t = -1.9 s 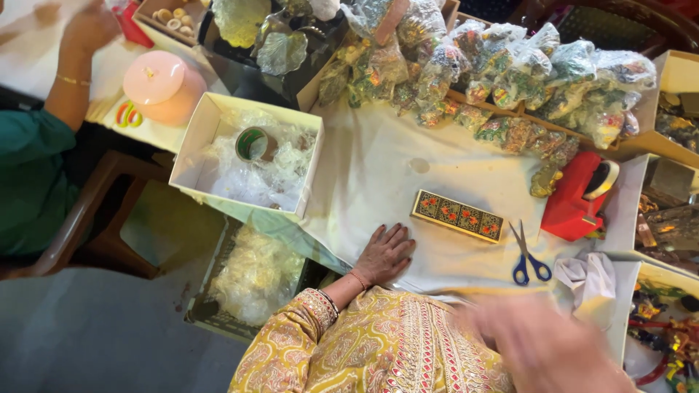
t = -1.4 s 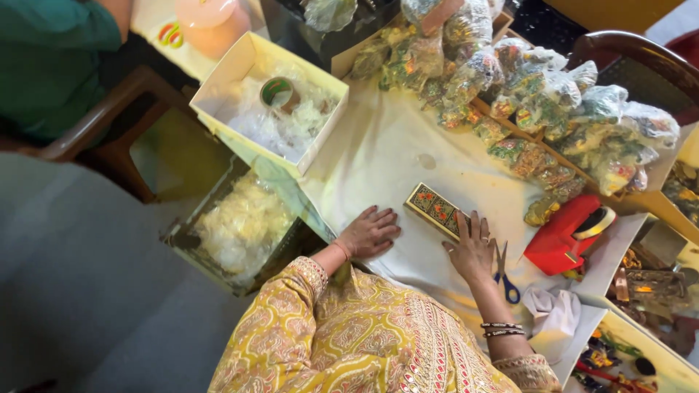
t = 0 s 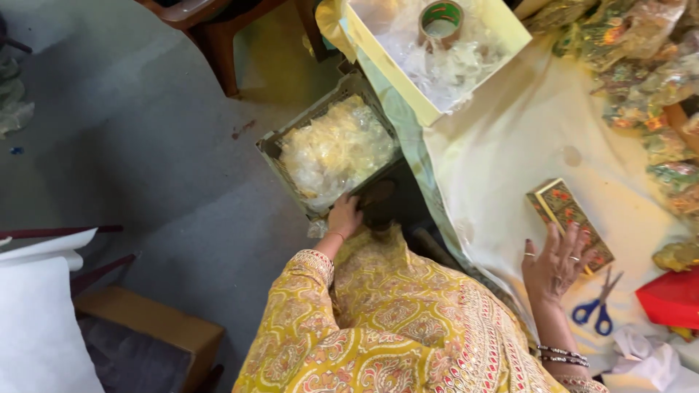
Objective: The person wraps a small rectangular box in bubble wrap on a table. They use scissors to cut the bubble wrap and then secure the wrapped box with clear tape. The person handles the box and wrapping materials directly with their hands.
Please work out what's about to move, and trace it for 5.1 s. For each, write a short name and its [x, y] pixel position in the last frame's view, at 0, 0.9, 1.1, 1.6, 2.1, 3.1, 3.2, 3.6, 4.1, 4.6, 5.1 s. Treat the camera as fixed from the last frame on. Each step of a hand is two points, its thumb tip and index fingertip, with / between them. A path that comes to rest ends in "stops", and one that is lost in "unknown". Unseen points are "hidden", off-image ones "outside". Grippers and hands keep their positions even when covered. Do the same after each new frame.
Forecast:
clear bubble wrap sheet: hidden hidden hidden hidden hidden hidden hidden [351, 178] [365, 167] [442, 215] [507, 201]
crumpled bubble wrap scrap: hidden hidden hidden hidden hidden hidden hidden hidden [344, 184] [396, 215] [486, 240]
left hand: [362, 210]/[359, 197] [366, 178]/[361, 170] [364, 172]/[357, 166] [370, 183]/[372, 159] [364, 175]/[370, 167] [398, 177]/[390, 170] [398, 178]/[390, 172] [345, 186]/[344, 184] [350, 161]/[356, 154] [430, 187]/[460, 178] [469, 176]/[501, 181]
right hand: [528, 244]/[556, 224] [479, 250]/[499, 225] [479, 252]/[499, 227] [481, 254]/[501, 228] [491, 262]/[511, 235] [502, 262]/[524, 236] [502, 261]/[523, 234] [507, 259]/[528, 235] [497, 261]/[519, 239] [478, 246]/[522, 219] [525, 227]/[522, 235]

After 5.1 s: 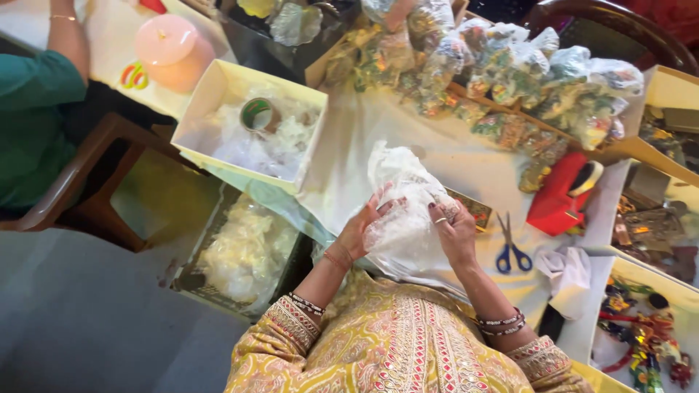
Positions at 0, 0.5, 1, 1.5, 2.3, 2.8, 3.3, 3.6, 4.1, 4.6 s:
clear bubble wrap sheet: [406, 196] [449, 180] [467, 207] [493, 189] [432, 238] [428, 234] [433, 226] [429, 233] [440, 225] [471, 234]
crumpled bubble wrap scrap: [391, 235] [403, 224] [392, 225] [392, 225] [351, 177] [351, 177] [351, 177] [351, 177] [351, 177] [308, 165]
left hand: [366, 196]/[394, 186] [384, 219]/[382, 179] [395, 221]/[379, 189] [383, 242]/[380, 235] [412, 206]/[406, 173] [415, 199]/[414, 202] [429, 226]/[432, 196] [428, 216]/[436, 196] [390, 194]/[388, 197] [326, 191]/[326, 174]
right hand: [432, 207]/[435, 214] [485, 197]/[476, 201] [495, 195]/[489, 186] [525, 190]/[525, 177] [464, 246]/[454, 227] [466, 238]/[471, 228] [453, 228]/[462, 219] [450, 260]/[451, 235] [501, 228]/[499, 230] [520, 225]/[518, 227]

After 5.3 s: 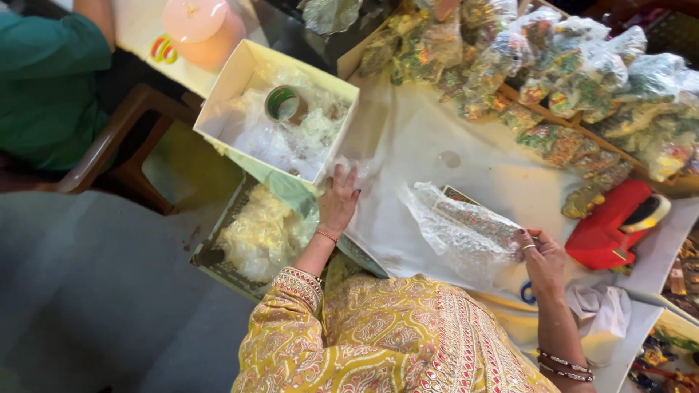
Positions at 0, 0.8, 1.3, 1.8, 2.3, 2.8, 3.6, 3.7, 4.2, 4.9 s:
clear bubble wrap sheet: [464, 231] [447, 236] [444, 235] [458, 250] [467, 236] [483, 235] [490, 232] [490, 230] [501, 218] [465, 197]
crumpled bubble wrap scrap: [349, 172] [268, 203] hidden hidden hidden hidden hidden hidden hidden hidden
left hand: [357, 192]/[354, 166] [280, 218]/[279, 211] [292, 207]/[293, 209] [432, 223]/[441, 195] [421, 185]/[424, 185] [479, 211]/[481, 215] [466, 199]/[470, 202] [463, 196]/[466, 201] [459, 197]/[465, 180] [415, 168]/[425, 171]
right hand: [524, 232]/[521, 232] [503, 230]/[500, 231] [505, 235]/[505, 235] [517, 253]/[513, 243] [534, 265]/[534, 263] [506, 230]/[523, 206] [526, 214]/[519, 213] [531, 212]/[522, 214] [556, 206]/[541, 208] [524, 236]/[517, 237]

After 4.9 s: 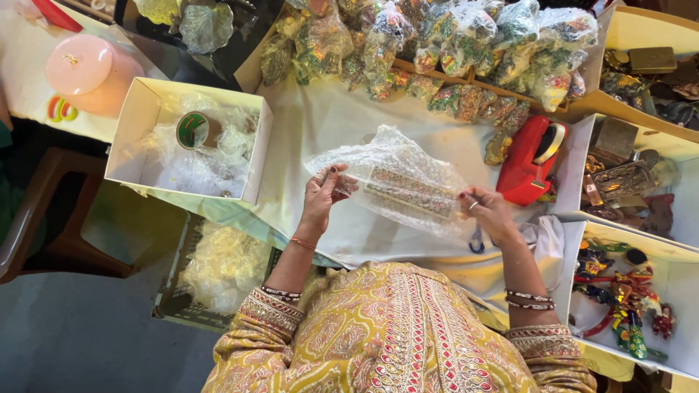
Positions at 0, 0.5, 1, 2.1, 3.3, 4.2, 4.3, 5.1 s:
small rectangular box with floral pattern: [413, 188] [413, 188] [407, 189] [407, 186] [409, 187] [413, 189] [413, 189] [433, 177]
clear bubble wrap sheet: [393, 180] [371, 183] [361, 182] [362, 184] [366, 189] [338, 191] [335, 191] [346, 181]
left hand: [334, 169]/[346, 168] [336, 190]/[323, 173] [302, 191]/[286, 174] [347, 219]/[350, 214] [359, 217]/[355, 183] [354, 207]/[357, 193] [352, 206]/[355, 192] [377, 195]/[369, 168]
right hand: [460, 199]/[455, 201] [430, 193]/[441, 175] [427, 202]/[427, 184] [427, 199]/[429, 181] [441, 205]/[448, 176] [426, 218]/[445, 187] [426, 218]/[445, 187] [445, 215]/[455, 194]

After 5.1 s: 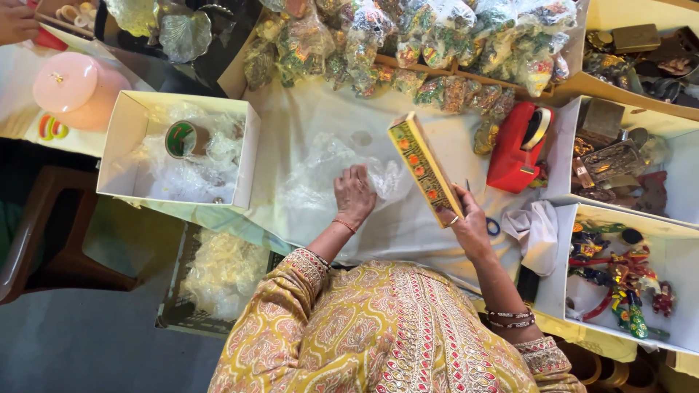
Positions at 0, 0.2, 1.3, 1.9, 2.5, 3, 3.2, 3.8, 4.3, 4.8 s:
small rectangular box with floral pattern: [426, 170] [414, 172] [449, 167] stops
clear bubble wrap sheet: [341, 180] [342, 180] [362, 185] [361, 195] [377, 200] [376, 209] [371, 210] [371, 206] stops
left hand: [372, 192]/[362, 165] [382, 198]/[373, 173] [369, 218]/[367, 213] [363, 230]/[357, 228] [392, 232]/[393, 196] [366, 208]/[369, 181] [340, 188]/[339, 164] [336, 160]/[332, 159] [331, 154]/[326, 153] [387, 209]/[393, 186]
right hand: [440, 208]/[450, 186] [431, 213]/[439, 187] [443, 198]/[479, 178] [410, 221]/[406, 218] [405, 216]/[408, 211] [391, 226]/[398, 197] stops

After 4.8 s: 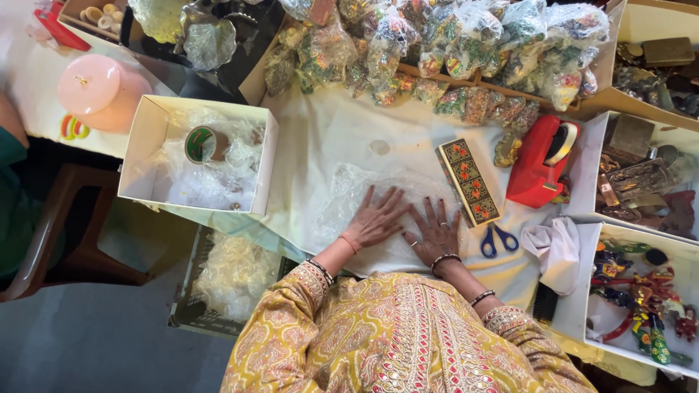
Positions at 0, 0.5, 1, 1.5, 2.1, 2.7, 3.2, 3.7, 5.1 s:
small rectangular box with floral pattern: [469, 182] [469, 182] [465, 178] [481, 178] [410, 196] [399, 213] [400, 212] stops
left hand: [398, 219]/[406, 196] [384, 220]/[385, 192] [399, 250]/[402, 214] [397, 251]/[412, 222] [403, 245]/[407, 237] [391, 260]/[395, 251] [384, 246]/[387, 241] [396, 230]/[394, 220] [396, 219]/[397, 182]
right hand: [405, 235]/[411, 206] [406, 234]/[413, 207] [459, 200]/[473, 182] [473, 197]/[498, 182] [423, 229]/[439, 189] [414, 236]/[414, 200] [413, 239]/[414, 207] [420, 234]/[419, 220] [420, 211]/[413, 211]

